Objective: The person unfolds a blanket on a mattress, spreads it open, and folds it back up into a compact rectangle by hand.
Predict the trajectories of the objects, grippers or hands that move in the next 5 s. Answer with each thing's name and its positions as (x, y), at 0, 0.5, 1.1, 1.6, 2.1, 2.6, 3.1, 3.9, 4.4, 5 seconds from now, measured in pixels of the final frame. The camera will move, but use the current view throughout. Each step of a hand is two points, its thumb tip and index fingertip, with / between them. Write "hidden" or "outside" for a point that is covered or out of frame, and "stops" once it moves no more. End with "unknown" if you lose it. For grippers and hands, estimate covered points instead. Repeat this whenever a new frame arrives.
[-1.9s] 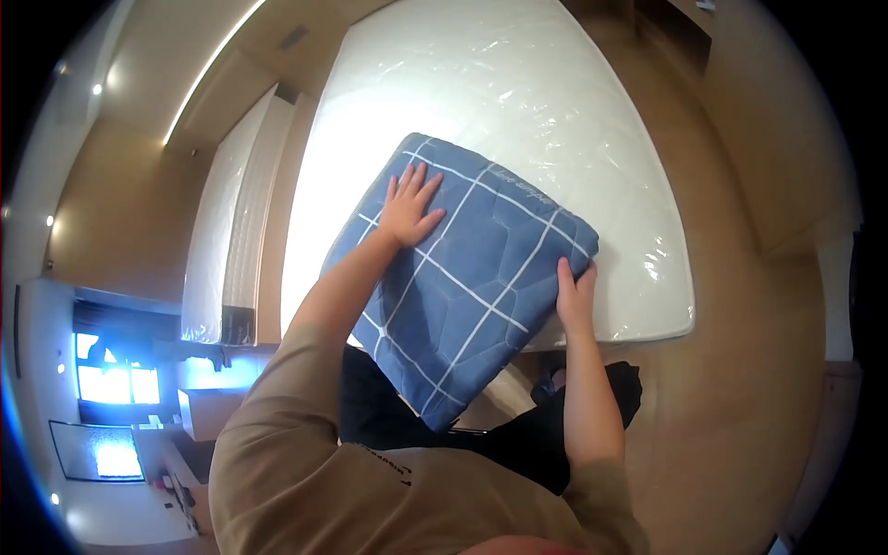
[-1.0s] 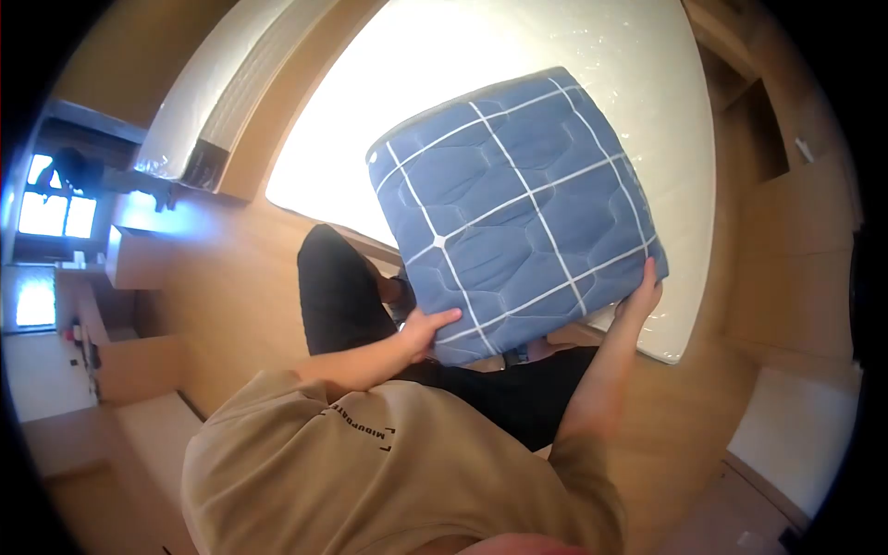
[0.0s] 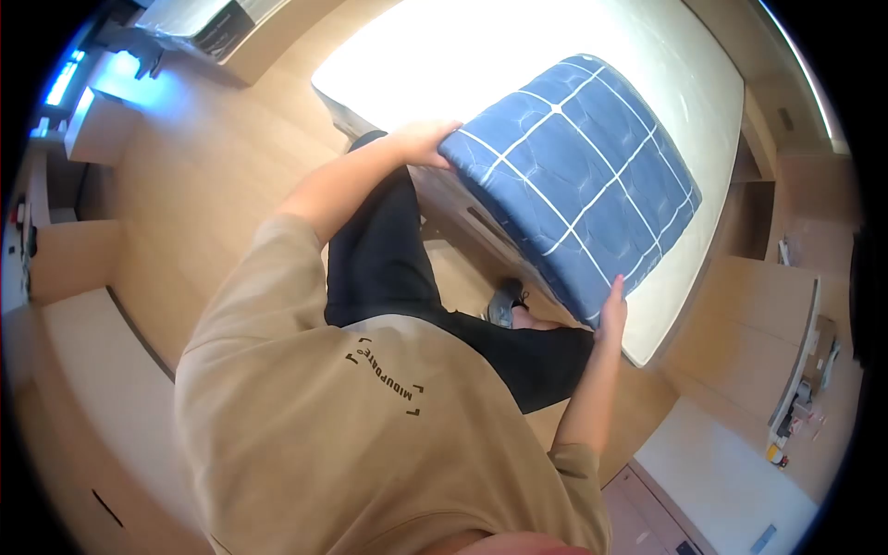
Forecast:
blue checked quilted blanket: (576, 178) (590, 172) (604, 184) (505, 112) (539, 132) (517, 112) (508, 115) (548, 150) (515, 198) (541, 169)
left hand: (451, 166)/(466, 123) (464, 154)/(492, 124) (574, 183)/(568, 155) (370, 69)/(365, 77) (365, 101)/(350, 80) outside (446, 29)/(457, 13) (340, 114)/(355, 111) (240, 233)/(246, 222) (226, 108)/(229, 108)
right hand: (620, 274)/(614, 287) (606, 279)/(605, 294) (720, 229)/(736, 184) (569, 259)/(577, 246) (665, 343)/(652, 345) (643, 337)/(651, 346) (664, 202)/(671, 184) (670, 404)/(672, 398) (515, 447)/(518, 448) (653, 402)/(661, 402)

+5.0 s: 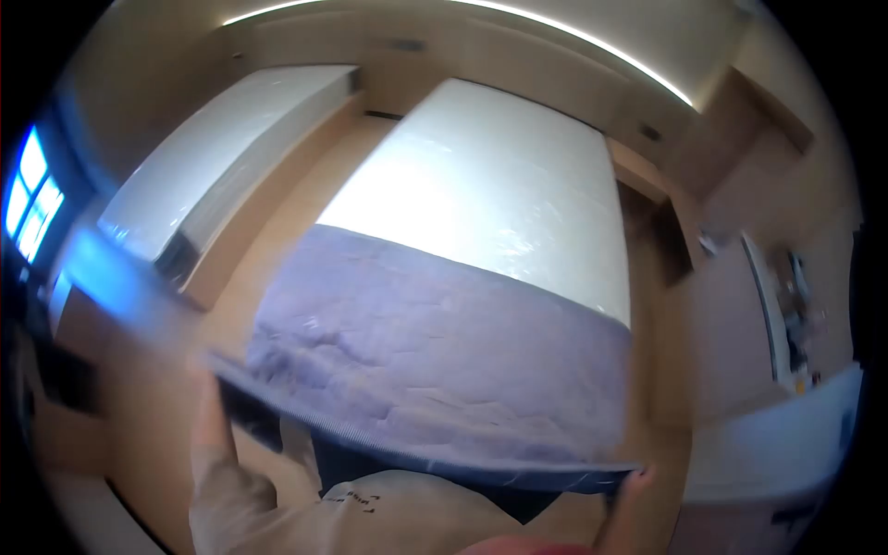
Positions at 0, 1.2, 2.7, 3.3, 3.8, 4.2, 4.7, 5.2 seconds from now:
blue checked quilted blanket: (444, 354) (225, 376) (189, 223) (366, 402) (408, 332) (450, 355) (412, 350) (390, 332)
left hand: (199, 348)/(200, 347) (85, 312)/(77, 311) (25, 239)/(22, 247) (148, 361)/(146, 360) (226, 179)/(222, 175) (340, 299)/(340, 284) (267, 345)/(235, 345) (250, 314)/(249, 317)
right hand: (639, 465)/(648, 459) (306, 360)/(310, 346) (447, 236)/(454, 224) (519, 426)/(522, 414) (728, 357)/(738, 357) (633, 366)/(641, 363) (586, 435)/(598, 429) (606, 417)/(607, 419)

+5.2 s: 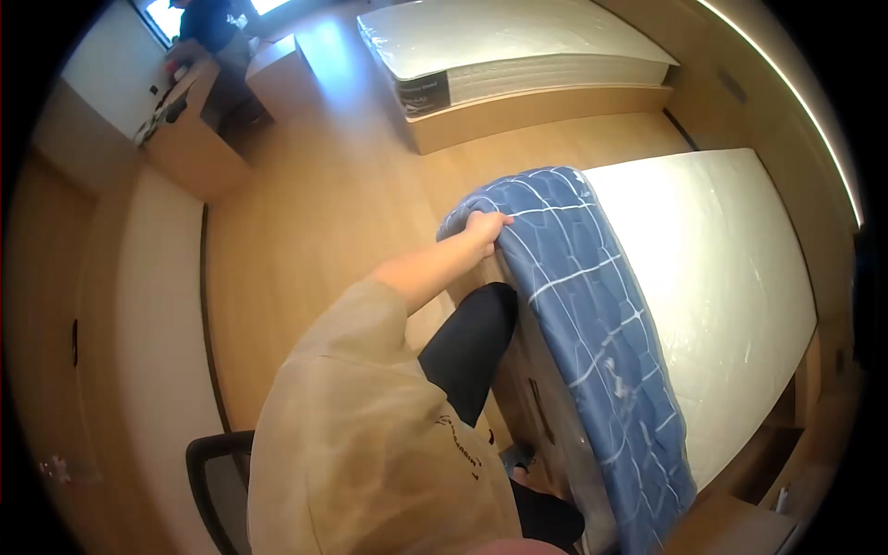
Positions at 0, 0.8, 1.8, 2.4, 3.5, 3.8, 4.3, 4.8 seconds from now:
blue checked quilted blanket: (599, 340) (562, 286) (529, 232) (518, 108) (477, 220) (506, 252) (590, 224) (569, 163)
left hand: (509, 220)/(502, 219) (458, 225)/(480, 234) (434, 159)/(436, 183) (372, 77)/(385, 75) (579, 96)/(565, 57) (592, 143)/(580, 74) (578, 106)/(576, 79) (379, 138)/(392, 109)
right hand: (626, 534)/(623, 535) (669, 360)/(675, 359) (567, 158)/(574, 167) (628, 109)/(644, 106) (668, 154)/(707, 109) (706, 165)/(697, 128) (672, 72)/(665, 81) (723, 88)/(708, 96)

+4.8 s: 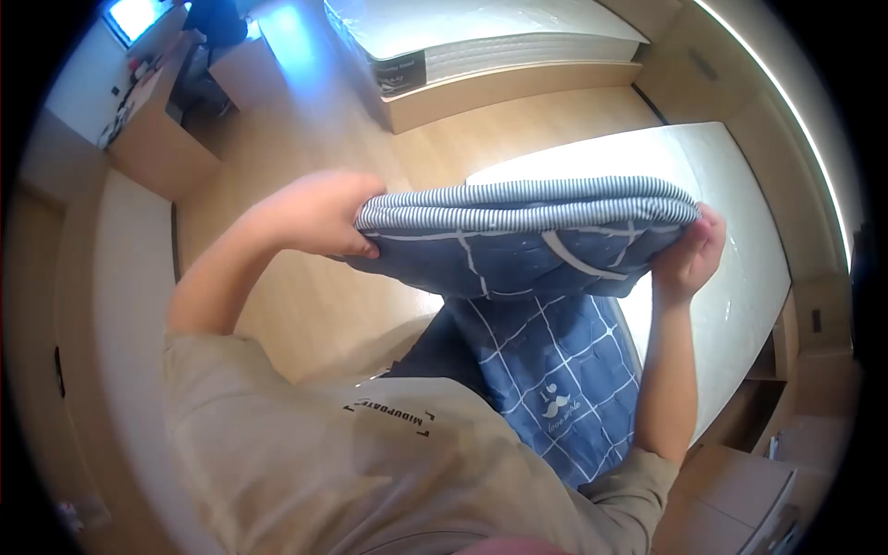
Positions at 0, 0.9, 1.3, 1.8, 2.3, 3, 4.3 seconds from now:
blue checked quilted blanket: (534, 305) (555, 343) (565, 352) (552, 335) (563, 342) (584, 354) (728, 411)
left hand: (367, 253)/(377, 215) (537, 237)/(545, 228) (578, 251)/(586, 247) (575, 258)/(575, 247) unknown
right hand: (700, 223)/(684, 211) (637, 450)/(641, 449) (644, 414)/(648, 417) (643, 411)/(646, 416) unknown

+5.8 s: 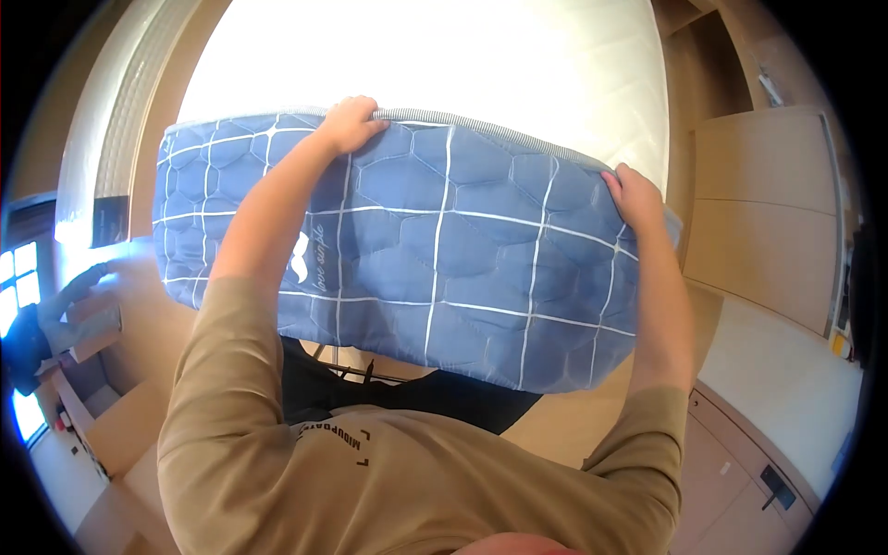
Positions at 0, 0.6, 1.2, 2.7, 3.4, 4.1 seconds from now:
blue checked quilted blanket: (416, 243) (444, 250) (556, 308) (490, 273) (398, 227) (306, 292)
left hand: (383, 127)/(374, 113) (447, 145)/(437, 121) (580, 286)/(595, 280) (502, 284)/(507, 242) (439, 353)/(456, 312) (351, 336)/(369, 298)
right hand: (603, 176)/(620, 183) (638, 319)/(642, 318) (669, 384)/(669, 365) (707, 252)/(718, 231) (642, 361)/(635, 346) (528, 388)/(538, 366)

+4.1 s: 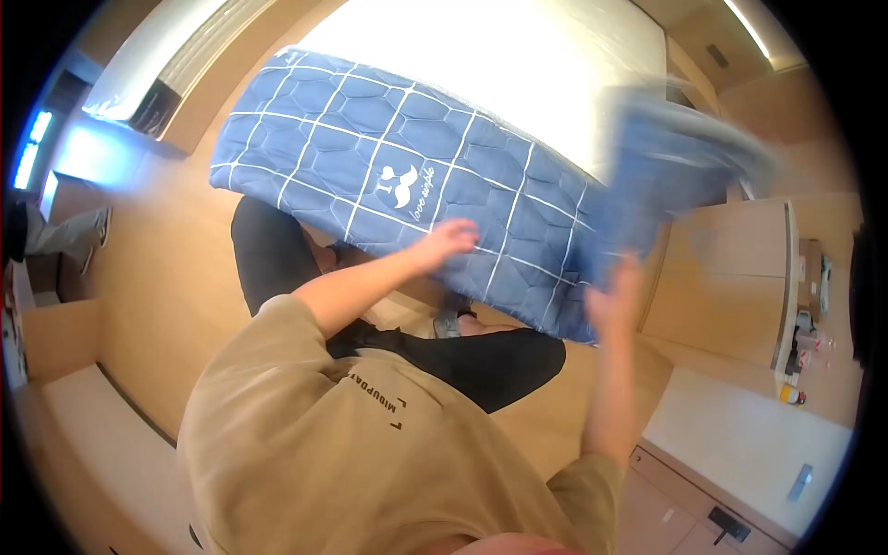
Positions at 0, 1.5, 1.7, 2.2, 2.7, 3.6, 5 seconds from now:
blue checked quilted blanket: (451, 194) (463, 205) (466, 205) (482, 209) (482, 206) (511, 200) (441, 190)
left hand: (460, 247)/(472, 228) (469, 164)/(471, 172) (482, 149)/(481, 159) (473, 143)/(472, 145) (482, 146)/(468, 122) unknown
right hand: (599, 286)/(611, 263) (592, 333)/(582, 322) (591, 332)/(581, 325) (586, 322)/(589, 332) (568, 264)/(598, 256) (577, 206)/(610, 199) (590, 299)/(586, 291)

